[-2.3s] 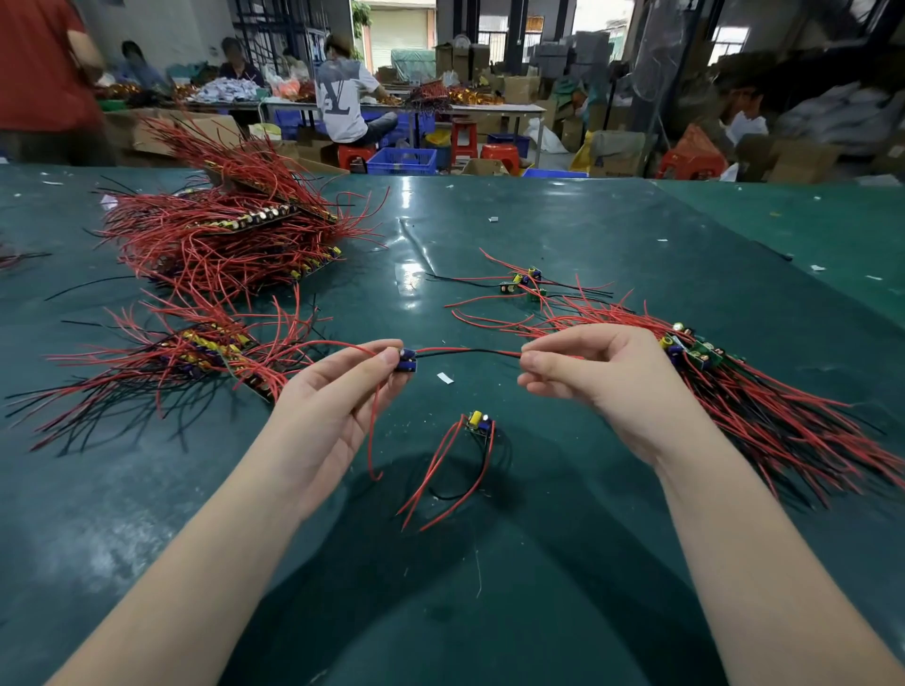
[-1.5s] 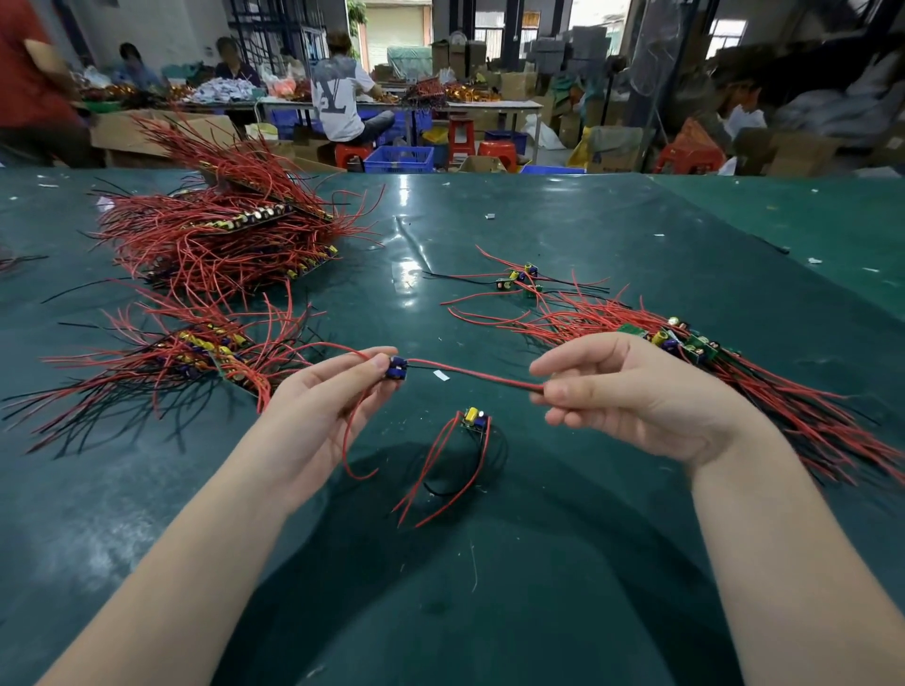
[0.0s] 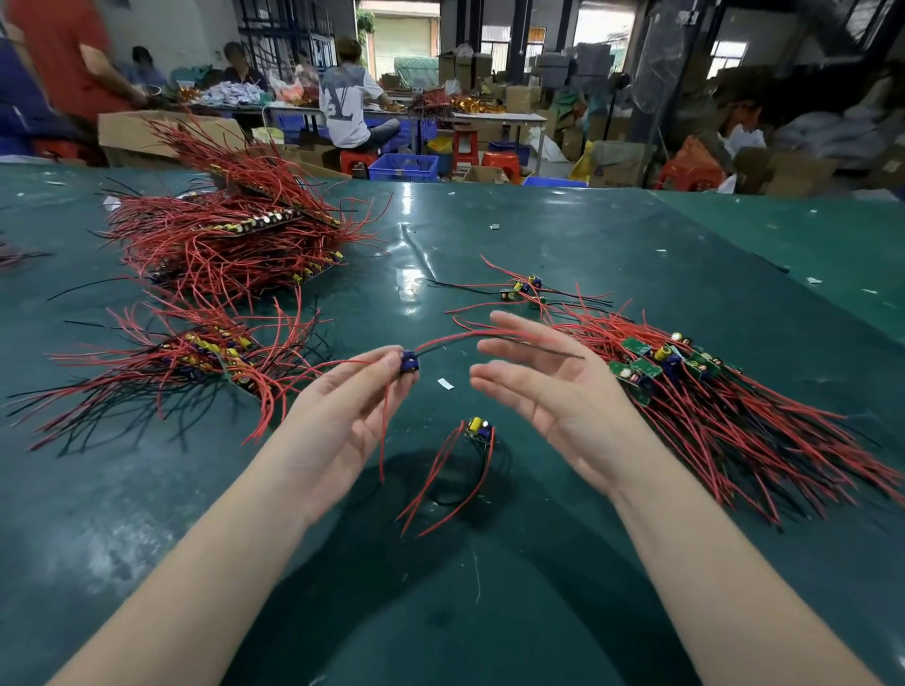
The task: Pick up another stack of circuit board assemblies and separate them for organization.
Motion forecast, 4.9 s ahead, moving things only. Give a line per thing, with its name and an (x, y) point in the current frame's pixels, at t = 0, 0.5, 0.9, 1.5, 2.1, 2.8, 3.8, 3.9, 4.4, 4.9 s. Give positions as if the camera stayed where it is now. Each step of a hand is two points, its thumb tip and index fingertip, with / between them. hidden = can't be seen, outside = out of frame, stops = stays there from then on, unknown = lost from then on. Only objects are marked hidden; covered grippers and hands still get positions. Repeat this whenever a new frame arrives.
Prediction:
small circuit board with red and black wires: (406, 362) (424, 375) (400, 396) (397, 405) (387, 397) (387, 384) (402, 379) (410, 383) (402, 385) (401, 390)
left hand: (390, 358)/(401, 351) (413, 373)/(422, 365) (433, 393)/(450, 382) (441, 400)/(450, 400) (426, 387)/(437, 386) (416, 389)/(423, 372) (424, 382)/(430, 368) (433, 389)/(437, 379) (410, 374)/(429, 385) (407, 371)/(427, 390)
right hand: (497, 371)/(489, 323) (497, 358)/(496, 343) (474, 380)/(472, 369) (491, 390)/(480, 379) (496, 384)/(493, 365) (513, 365)/(512, 354) (473, 407)/(472, 421) (476, 412)/(477, 427) (464, 431)/(460, 447) (458, 443)/(452, 458)

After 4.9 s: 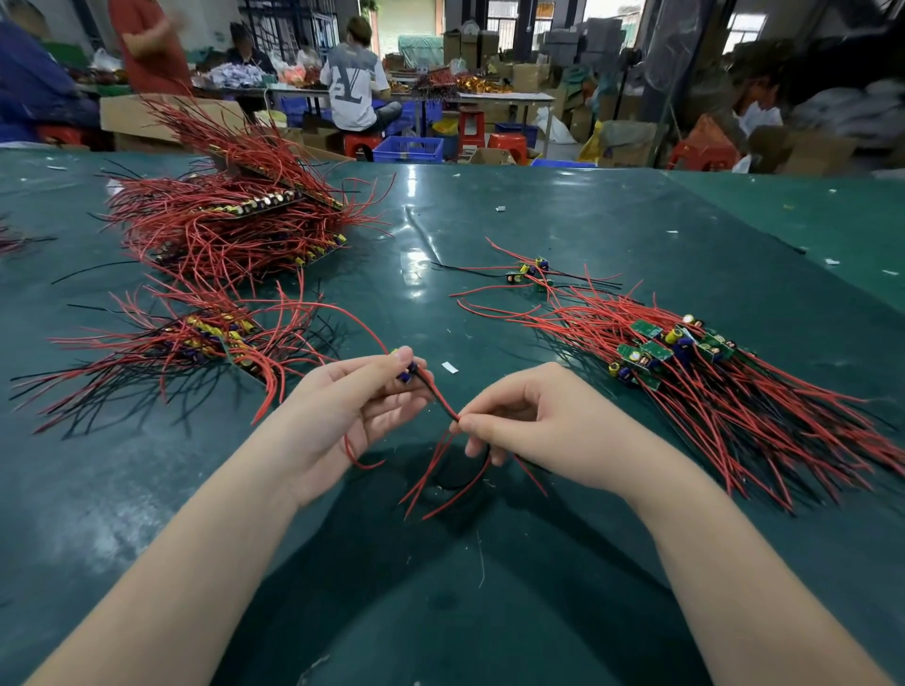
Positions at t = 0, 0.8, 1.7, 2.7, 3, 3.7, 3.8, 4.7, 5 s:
small circuit board with red and black wires: (404, 371) (388, 352) (390, 362) (356, 338) (375, 342) (365, 335) (363, 334) (426, 348) (447, 366)
left hand: (410, 351)/(431, 371) (387, 335)/(407, 348) (391, 340)/(407, 358) (356, 317)/(377, 333) (373, 321)/(397, 340) (363, 313)/(387, 328) (359, 311)/(385, 327) (411, 350)/(442, 349) (437, 378)/(451, 346)
right hand: (463, 425)/(456, 440) (477, 424)/(472, 444) (475, 424)/(460, 438) (506, 358)/(509, 398) (531, 342)/(517, 374) (533, 324)/(523, 352) (535, 319)/(526, 351) (458, 378)/(445, 358) (460, 370)/(450, 357)

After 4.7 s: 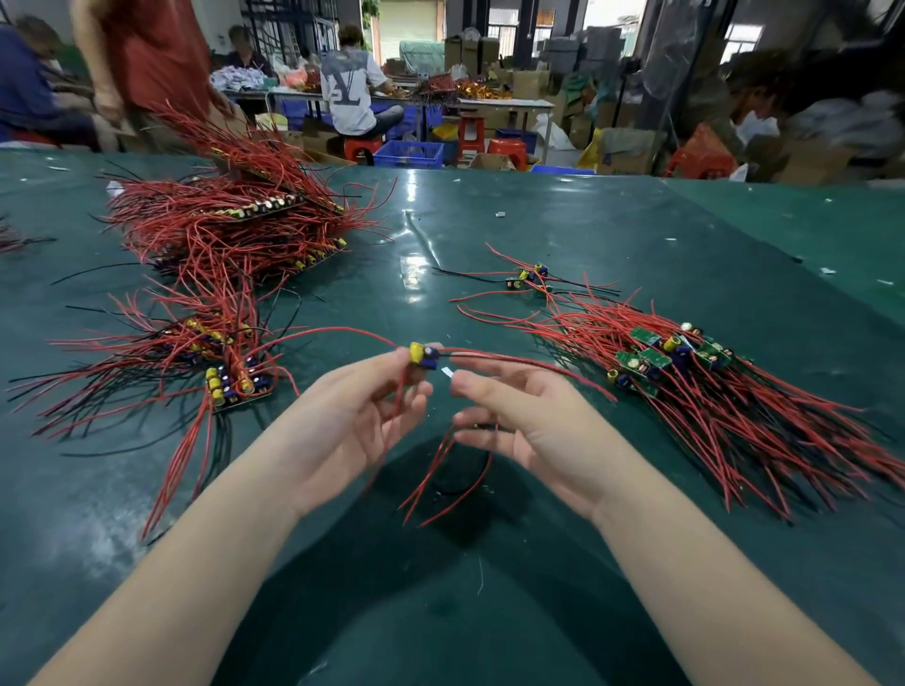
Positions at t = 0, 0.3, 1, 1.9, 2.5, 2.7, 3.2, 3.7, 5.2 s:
small circuit board with red and black wires: (424, 355) (445, 373) (457, 365) (443, 380) (442, 386) (440, 388) (435, 392) (434, 399) (446, 395)
left hand: (410, 357)/(440, 357) (435, 386)/(449, 354) (434, 392)/(450, 349) (415, 364)/(430, 351) (389, 342)/(408, 333) (386, 346)/(404, 339) (373, 338)/(389, 332) (364, 349)/(377, 333) (294, 319)/(318, 317)
right hand: (456, 386)/(443, 366) (458, 378)/(448, 364) (468, 371)/(453, 365) (446, 397)/(434, 377) (431, 398)/(431, 379) (430, 401)/(431, 382) (426, 409)/(426, 386) (425, 412)/(422, 394) (438, 412)/(436, 395)

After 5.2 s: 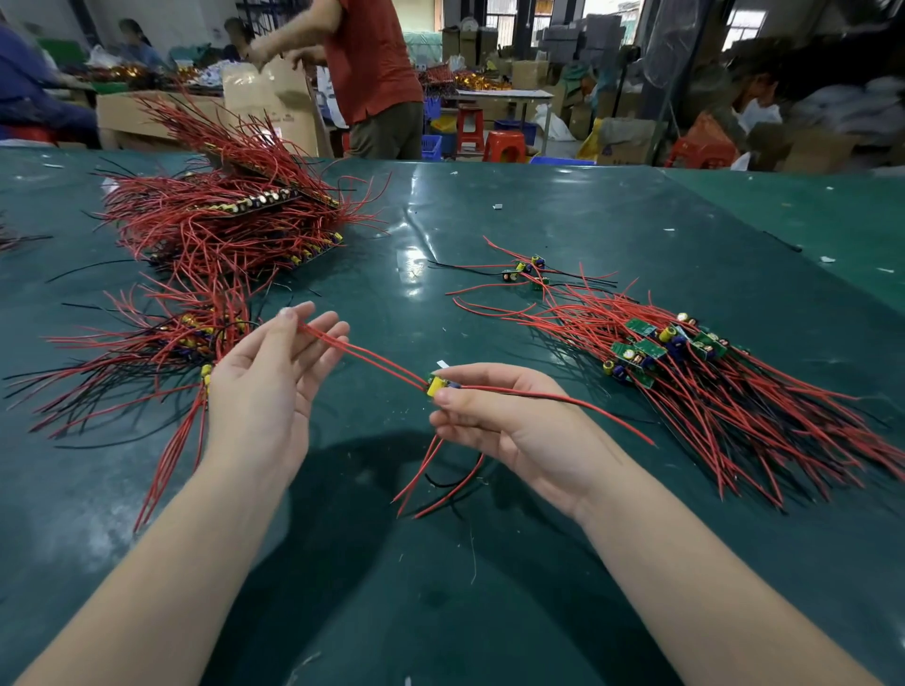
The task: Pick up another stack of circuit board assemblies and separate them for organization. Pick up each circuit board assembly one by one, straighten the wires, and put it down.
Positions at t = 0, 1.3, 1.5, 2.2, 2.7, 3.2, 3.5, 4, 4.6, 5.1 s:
small circuit board with red and black wires: (441, 386) (441, 387) (445, 377) (401, 359) (394, 350) (388, 347) (389, 350) (400, 353) (402, 343) (523, 324)
left hand: (289, 313)/(313, 311) (391, 359)/(403, 340) (395, 352)/(407, 334) (385, 354)/(395, 345) (380, 349)/(383, 335) (373, 345)/(377, 333) (374, 347)/(379, 335) (384, 351)/(397, 340) (382, 342)/(392, 330) (426, 372)/(433, 357)
right hand: (433, 403)/(430, 386) (435, 399)/(432, 379) (440, 388)/(436, 366) (507, 328)/(492, 333) (524, 311)/(504, 328) (528, 313)/(527, 333) (522, 346)/(523, 369) (543, 312)/(541, 334) (467, 363)/(445, 340) (527, 316)/(517, 321)

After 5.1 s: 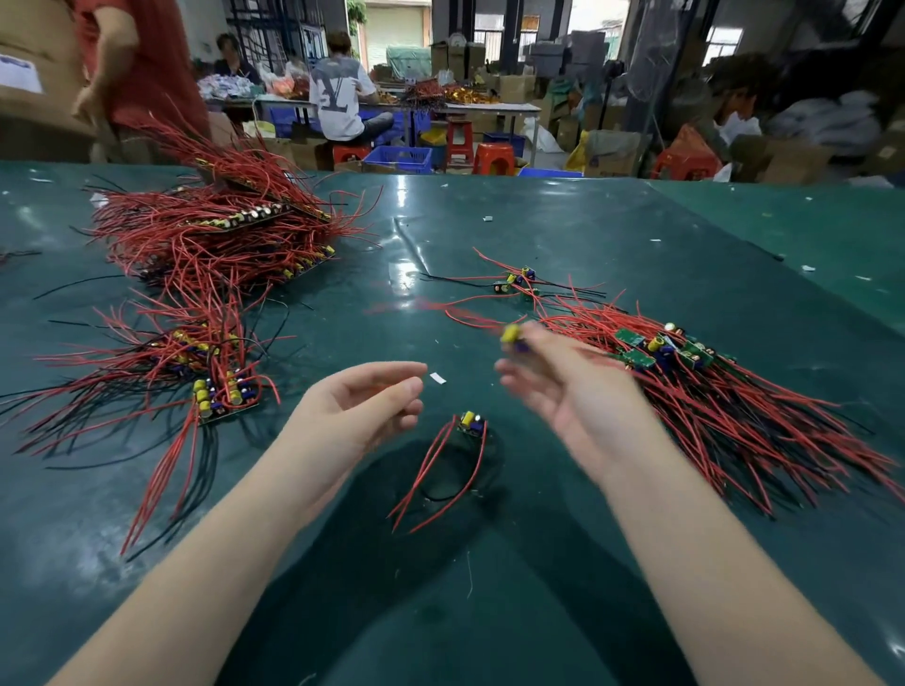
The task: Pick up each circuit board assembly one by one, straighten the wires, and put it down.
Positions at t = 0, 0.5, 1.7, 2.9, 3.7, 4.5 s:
small circuit board with red and black wires: (515, 338) (656, 343) stops
small circuit board with red and black wires: (472, 423) (472, 423) (476, 410) (461, 411) (447, 402) (429, 390)
left hand: (420, 387)/(427, 371) (421, 407)/(432, 412) (441, 379)/(469, 421) (456, 423)/(463, 386) (429, 395)/(439, 387) (403, 376)/(411, 371)
right hand: (518, 330)/(510, 335) (641, 343)/(637, 342) (475, 411)/(459, 410) (442, 399)/(445, 397) (435, 420)/(423, 390) (446, 400)/(426, 405)

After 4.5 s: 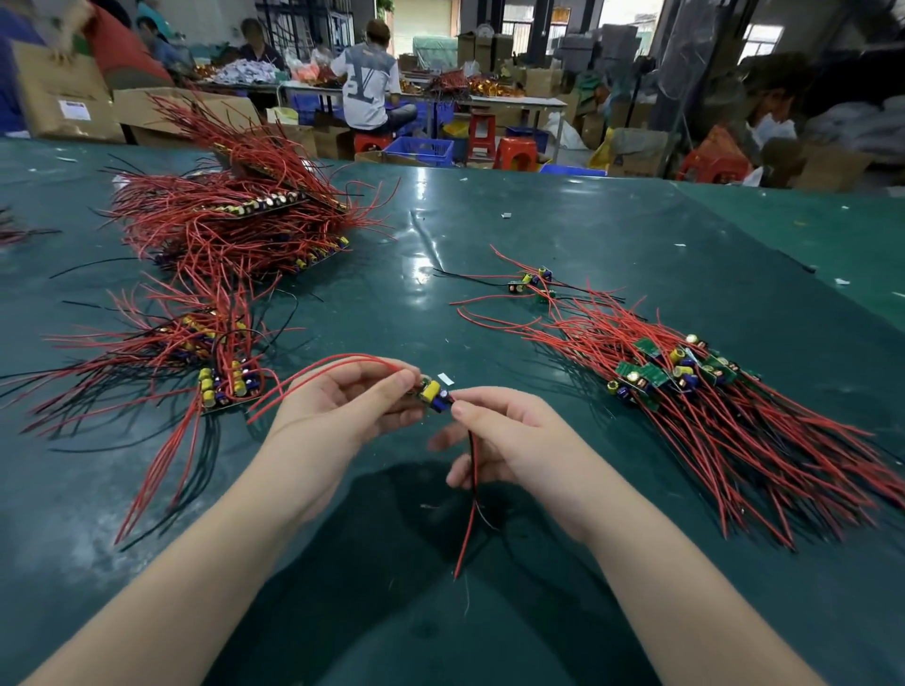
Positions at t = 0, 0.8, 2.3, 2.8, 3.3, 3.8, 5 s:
small circuit board with red and black wires: (434, 395) (435, 403) (442, 414) (440, 418) (436, 416) (420, 389) (375, 355)
left hand: (407, 379)/(417, 373) (422, 402)/(425, 379) (443, 413)/(447, 413) (445, 421)/(444, 424) (445, 412)/(445, 421) (418, 386)/(428, 393) (366, 348)/(385, 358)
right hand: (451, 405)/(430, 410) (448, 411)/(442, 410) (456, 419)/(464, 449) (461, 435)/(469, 471) (468, 437)/(473, 474) (472, 426)/(478, 459) (520, 349)/(496, 386)

